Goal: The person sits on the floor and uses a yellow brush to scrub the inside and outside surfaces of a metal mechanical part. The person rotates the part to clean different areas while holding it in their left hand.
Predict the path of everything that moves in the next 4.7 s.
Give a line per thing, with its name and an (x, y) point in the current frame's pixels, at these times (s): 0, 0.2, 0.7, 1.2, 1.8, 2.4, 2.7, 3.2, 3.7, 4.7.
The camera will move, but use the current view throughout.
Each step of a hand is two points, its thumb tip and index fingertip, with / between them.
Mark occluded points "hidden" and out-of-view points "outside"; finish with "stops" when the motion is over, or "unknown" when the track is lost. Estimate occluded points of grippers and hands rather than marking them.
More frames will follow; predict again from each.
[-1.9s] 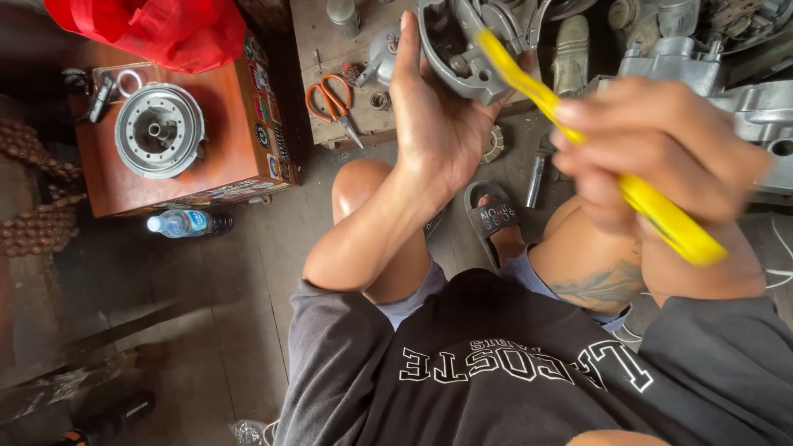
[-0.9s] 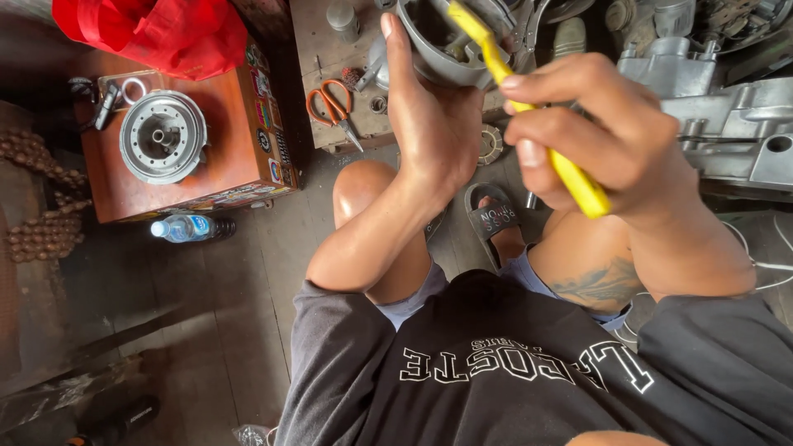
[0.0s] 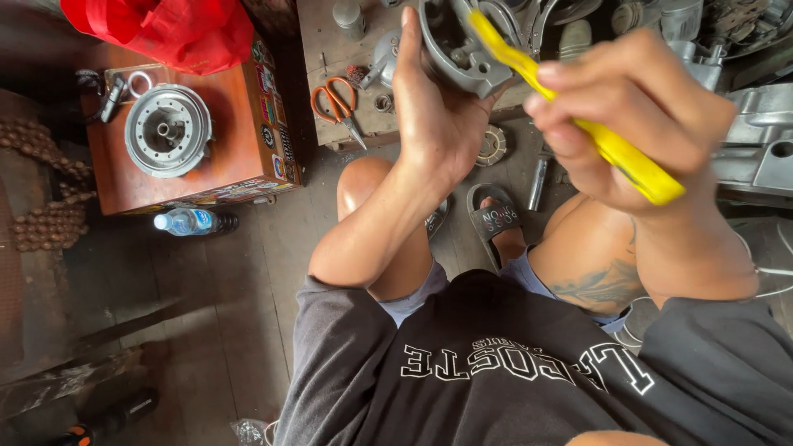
yellow brush: (564, 102) (570, 108) (567, 132) (587, 146) (574, 172) (600, 154) (596, 189) (601, 191) (590, 191) (597, 182)
curved gray metal housing: (468, 43) (471, 45) (467, 46) (475, 69) (472, 67) (493, 77) (506, 83) (519, 85) stops
left hand: (408, 12)/(466, 5) (412, 14)/(467, 7) (414, 3)/(453, 13) (430, 1)/(501, 28) (431, 7)/(485, 13) (454, 9)/(513, 34) (468, 13)/(528, 44) (487, 12)/(548, 59) (487, 20)/(542, 54) (488, 21)/(535, 51)
right hand: (554, 126)/(542, 103) (572, 139)/(555, 106) (585, 170)/(553, 119) (658, 204)/(601, 172) (596, 245)/(586, 188) (625, 222)/(606, 167) (607, 254)/(586, 192) (603, 249)/(588, 195) (577, 221)/(570, 184) (611, 246)/(582, 178)

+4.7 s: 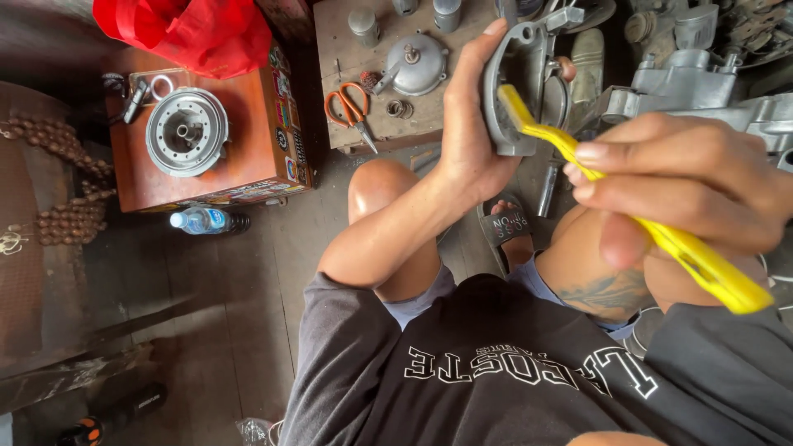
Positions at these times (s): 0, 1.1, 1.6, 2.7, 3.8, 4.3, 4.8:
yellow brush: (603, 180) (599, 154) (596, 179) (603, 167) (593, 139) (595, 132) (594, 150)
left hand: (498, 23)/(543, 53) (505, 31)/(551, 49) (504, 26)/(552, 56) (498, 24)/(524, 41) (504, 28)/(549, 54) (508, 33)/(526, 54) (504, 29)/(542, 47)
right hand: (616, 242)/(588, 176) (596, 220)/(577, 153) (583, 241)/(575, 181) (614, 231)/(582, 165) (591, 191)/(566, 128) (584, 171)/(564, 120) (593, 207)/(566, 141)

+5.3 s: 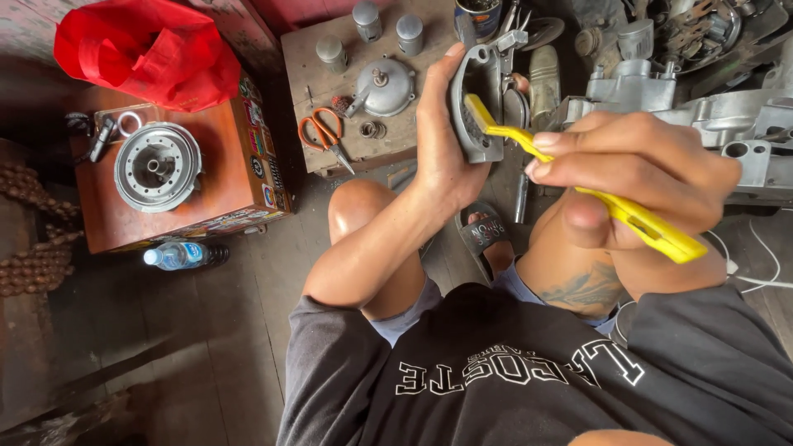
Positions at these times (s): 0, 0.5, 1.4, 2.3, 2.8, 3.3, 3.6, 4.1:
yellow brush: (560, 167) (554, 166) (548, 150) (550, 150) (559, 158) (553, 158) (529, 168) (528, 176)
curved gray metal housing: (486, 103) (487, 104) (486, 105) (488, 106) (473, 95) (420, 75) (427, 76) (430, 79)
left hand: (458, 47)/(502, 61) (460, 52)/(494, 61) (460, 53)/(497, 67) (464, 56)/(501, 69) (436, 44)/(485, 46) (373, 36)/(420, 41) (382, 38)/(424, 41) (387, 40)/(431, 44)
right hand: (575, 217)/(545, 164) (565, 216)/(535, 156) (550, 192)/(525, 133) (554, 192)/(525, 137) (573, 197)/(538, 148) (577, 190)/(556, 159) (541, 197)/(527, 162) (540, 215)/(523, 177)

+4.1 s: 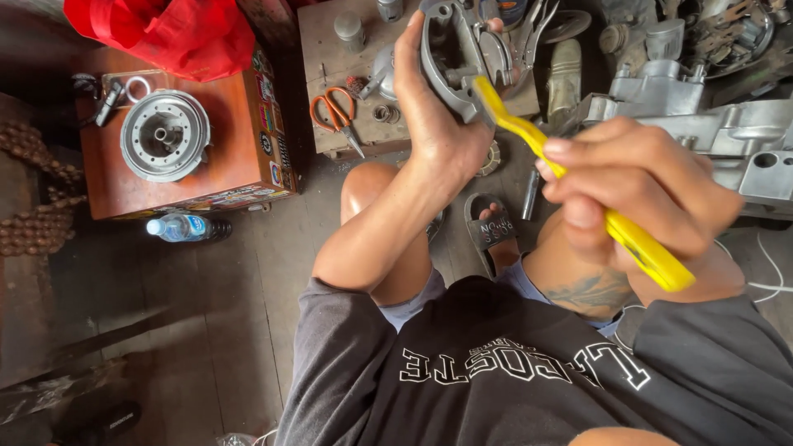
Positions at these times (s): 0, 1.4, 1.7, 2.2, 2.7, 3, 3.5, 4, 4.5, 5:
yellow brush: (564, 167) (556, 146) (578, 156) (558, 134) (627, 107) (617, 106) (627, 57) (587, 81) (612, 73) (611, 65)
curved gray metal housing: (461, 59) (463, 63) (461, 60) (477, 71) (506, 64) (496, 75) (510, 81) (521, 80) (513, 81) (473, 73)
left hand: (419, 15)/(466, 22) (422, 20)/(466, 22) (421, 17)/(462, 23) (439, 23)/(490, 29) (476, 8)/(535, 26) (457, 8)/(523, 39) (485, 20)/(515, 36) (502, 24)/(508, 48) (487, 25)/(511, 46) (428, 34)/(500, 52)
right hand: (575, 208)/(557, 168) (575, 176)/(547, 152) (606, 179)/(563, 157) (588, 150)/(548, 144) (700, 184)/(722, 128) (681, 95)/(677, 83) (645, 53)/(633, 45) (588, 45)/(597, 39) (635, 27)/(613, 66) outside/(629, 42)

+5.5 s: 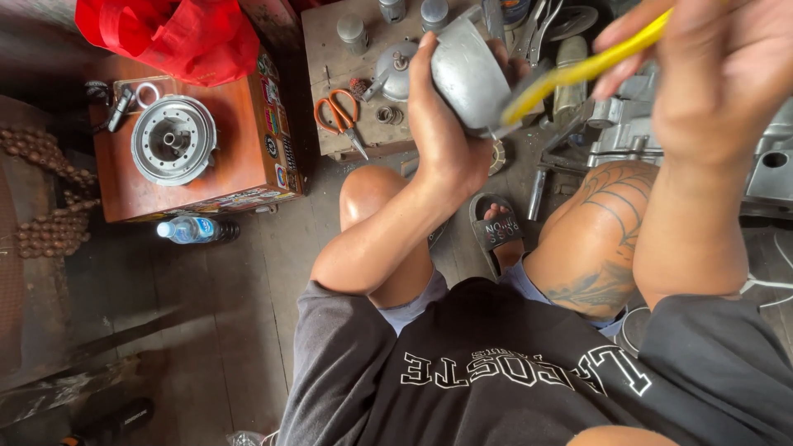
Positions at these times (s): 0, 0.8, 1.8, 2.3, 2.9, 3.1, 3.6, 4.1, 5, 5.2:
yellow brush: (607, 59) (620, 76) (670, 61) (661, 76) (669, 110) (668, 114) (682, 101) (673, 67) (678, 74) (680, 85)
curved gray metal housing: (471, 77) (524, 92) (559, 120) (563, 121) (557, 111) (551, 96) (542, 91) (562, 112) (572, 158) (575, 157)
left hand: (428, 36)/(484, 44) (494, 44)/(516, 37) (630, 208)/(563, 60) (628, 166)/(558, 68) (614, 133)/(559, 56) (603, 118)/(547, 46) (581, 118)/(533, 36) (608, 121)/(570, 63) (626, 167)/(591, 106) (624, 169)/(596, 109)
right hand: outside/(626, 43) outside/(631, 55) (792, 3)/(717, 24) (783, 0)/(697, 37) outside/(715, 76) outside/(697, 93) (787, 113)/(749, 115) (785, 13)/(718, 42) outside/(742, 29) outside/(729, 46)

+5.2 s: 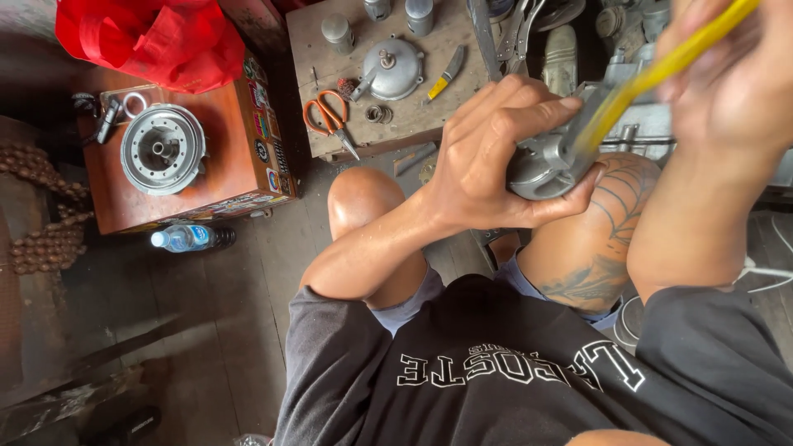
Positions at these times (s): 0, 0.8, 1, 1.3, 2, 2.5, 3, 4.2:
yellow brush: (660, 72) (654, 60) (649, 44) (648, 48) (579, 72) (578, 67) (623, 10) (670, 54)
curved gray metal housing: (550, 154) (550, 143) (545, 143) (528, 121) (515, 111) (510, 109) (498, 104) (509, 138)
left hand: (601, 164)/(568, 104) (598, 164)/(552, 91) (595, 167)/(542, 87) (572, 143)/(523, 62) (564, 126)/(510, 59) (555, 119)/(502, 59) (528, 107)/(494, 52) (500, 74)/(575, 94)
right hand: outside/(709, 30) outside/(714, 18) outside/(720, 8) outside/(703, 33) outside/(664, 8) outside outside/(722, 7) outside/(736, 17)

